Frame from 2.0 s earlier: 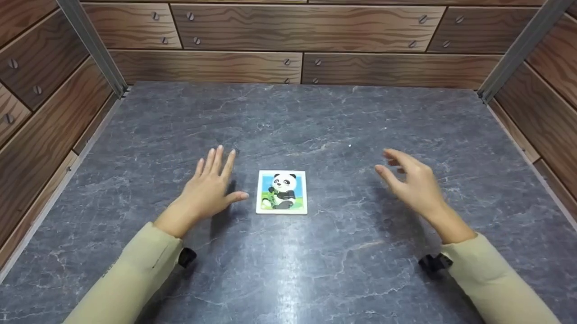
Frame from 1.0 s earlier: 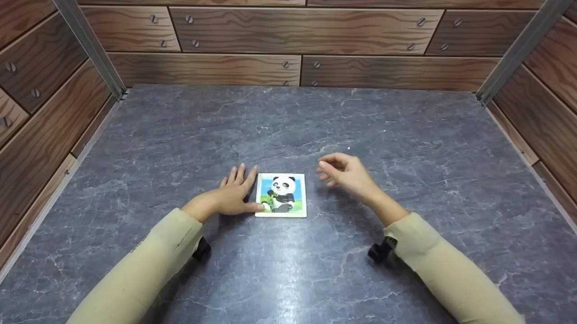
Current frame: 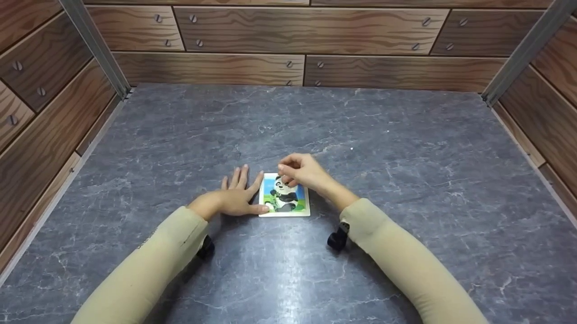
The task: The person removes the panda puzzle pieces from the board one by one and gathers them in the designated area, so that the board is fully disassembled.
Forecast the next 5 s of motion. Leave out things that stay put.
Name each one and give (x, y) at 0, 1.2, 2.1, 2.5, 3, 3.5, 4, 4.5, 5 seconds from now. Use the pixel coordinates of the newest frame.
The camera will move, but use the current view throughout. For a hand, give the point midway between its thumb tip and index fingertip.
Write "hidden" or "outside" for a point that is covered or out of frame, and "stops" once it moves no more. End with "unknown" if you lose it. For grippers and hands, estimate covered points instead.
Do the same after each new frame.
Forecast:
blue sky corner puzzle piece: (270, 184) (270, 183) (268, 183) (268, 183) (269, 183) (270, 181) (272, 178) (289, 177) (313, 177)
right hand: (287, 171) (278, 178) (280, 181) (279, 180) (279, 180) (281, 179) (285, 177) (301, 176) (323, 175)

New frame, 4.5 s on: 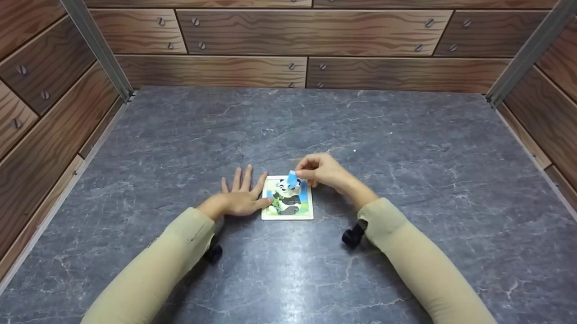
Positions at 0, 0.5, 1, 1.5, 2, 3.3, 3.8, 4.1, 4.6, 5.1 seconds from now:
blue sky corner puzzle piece: (292, 179) (316, 179) (334, 178) (340, 177) (339, 178) hidden (340, 177) stops
right hand: (303, 178) (326, 178) (345, 176) (351, 176) (349, 174) (305, 177) (297, 180) (295, 182) stops

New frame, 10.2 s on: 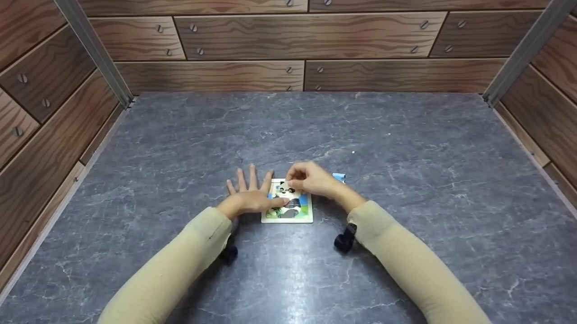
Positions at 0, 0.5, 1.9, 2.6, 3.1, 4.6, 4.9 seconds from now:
panda forehead puzzle piece: (286, 187) (286, 186) (329, 176) (360, 180) (365, 177) stops
right hand: (296, 188) (296, 188) (337, 177) (368, 180) (371, 178) (321, 184) (312, 184)

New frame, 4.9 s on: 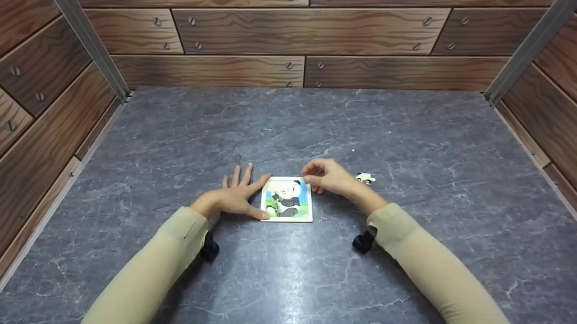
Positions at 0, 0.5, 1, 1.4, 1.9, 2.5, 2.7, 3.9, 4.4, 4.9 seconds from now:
panda ear and sky corner puzzle piece: (300, 187) (300, 187) (300, 187) (300, 188) (300, 188) (300, 188) (300, 188) (304, 188) (325, 186) (351, 182)
right hand: (311, 182) (309, 183) (308, 187) (307, 188) (308, 188) (309, 187) (309, 186) (312, 186) (335, 184) (361, 181)

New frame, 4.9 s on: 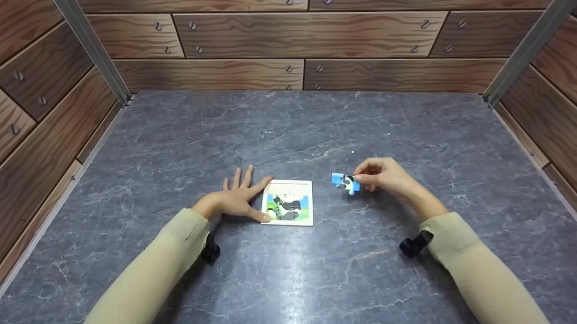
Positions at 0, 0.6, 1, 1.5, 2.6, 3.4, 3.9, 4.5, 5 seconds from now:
panda ear and sky corner puzzle piece: (351, 184) (384, 179) (394, 180) stops
right hand: (360, 182) (391, 176) (401, 177) (401, 176) (333, 189) (297, 193) (288, 197) (284, 199) (286, 203)

